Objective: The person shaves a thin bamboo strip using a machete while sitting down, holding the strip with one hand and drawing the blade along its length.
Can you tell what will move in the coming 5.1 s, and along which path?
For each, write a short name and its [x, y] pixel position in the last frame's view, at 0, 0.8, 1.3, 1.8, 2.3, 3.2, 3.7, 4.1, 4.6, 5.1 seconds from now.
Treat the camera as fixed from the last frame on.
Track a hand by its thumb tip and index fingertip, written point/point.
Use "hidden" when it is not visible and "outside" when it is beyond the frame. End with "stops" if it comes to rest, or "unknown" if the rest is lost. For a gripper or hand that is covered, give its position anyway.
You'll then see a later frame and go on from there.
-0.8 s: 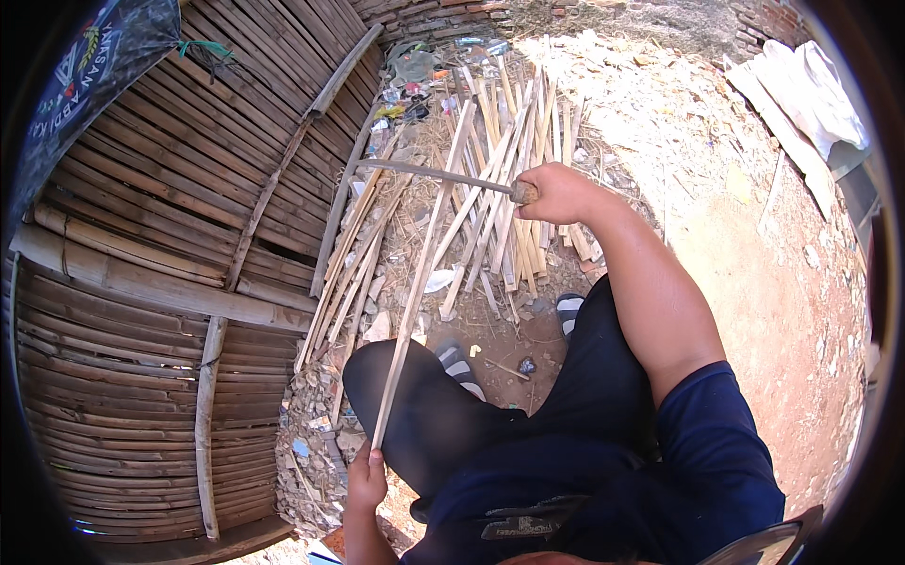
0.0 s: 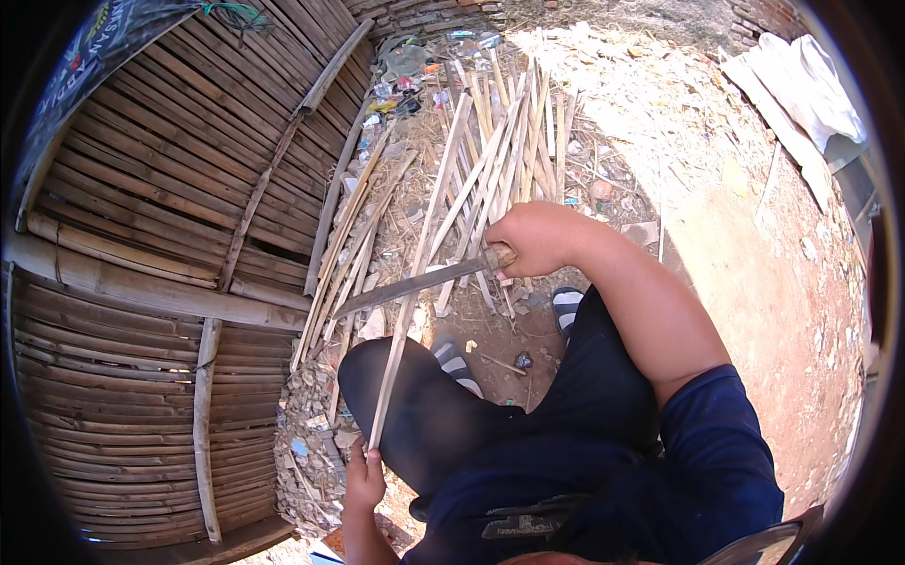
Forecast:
machete with wooden handle: [424, 280] [434, 205] [418, 258] [421, 314] [421, 319] [427, 191] [402, 261] [415, 323] [410, 231] [432, 184]
left hand: [372, 448]/[364, 436] [367, 449]/[379, 473] stops
right hand: [506, 271]/[510, 245] [512, 233]/[508, 208] [499, 259]/[499, 240] [498, 287]/[494, 262] [499, 284]/[490, 261] [501, 214]/[505, 197] [485, 251]/[486, 234] [493, 290]/[485, 271] [493, 248]/[495, 221] [508, 219]/[513, 198]

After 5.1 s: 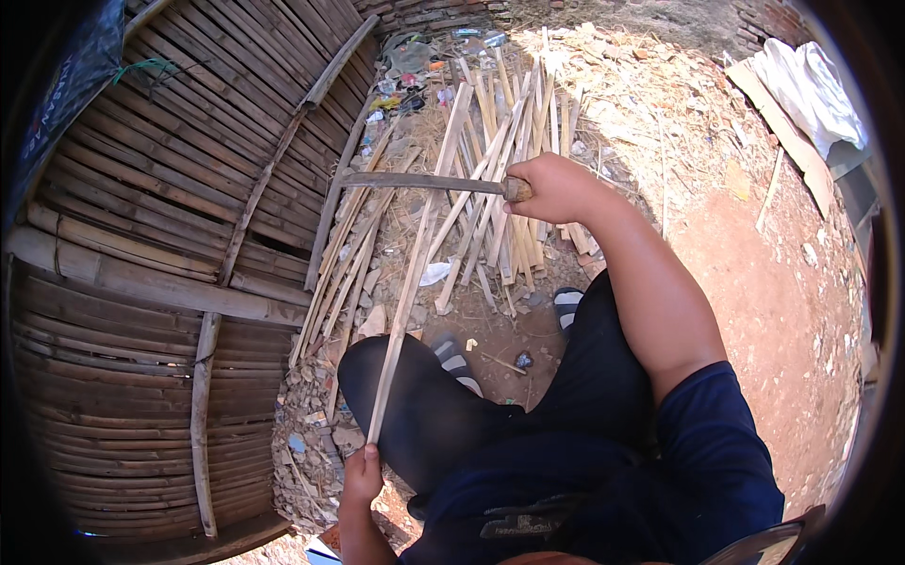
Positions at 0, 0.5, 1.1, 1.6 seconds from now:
machete with wooden handle: [434, 182] [447, 164] [432, 177] [421, 223]
right hand: [510, 218]/[515, 198] [519, 212]/[520, 189] [505, 215]/[518, 191] [495, 239]/[500, 215]

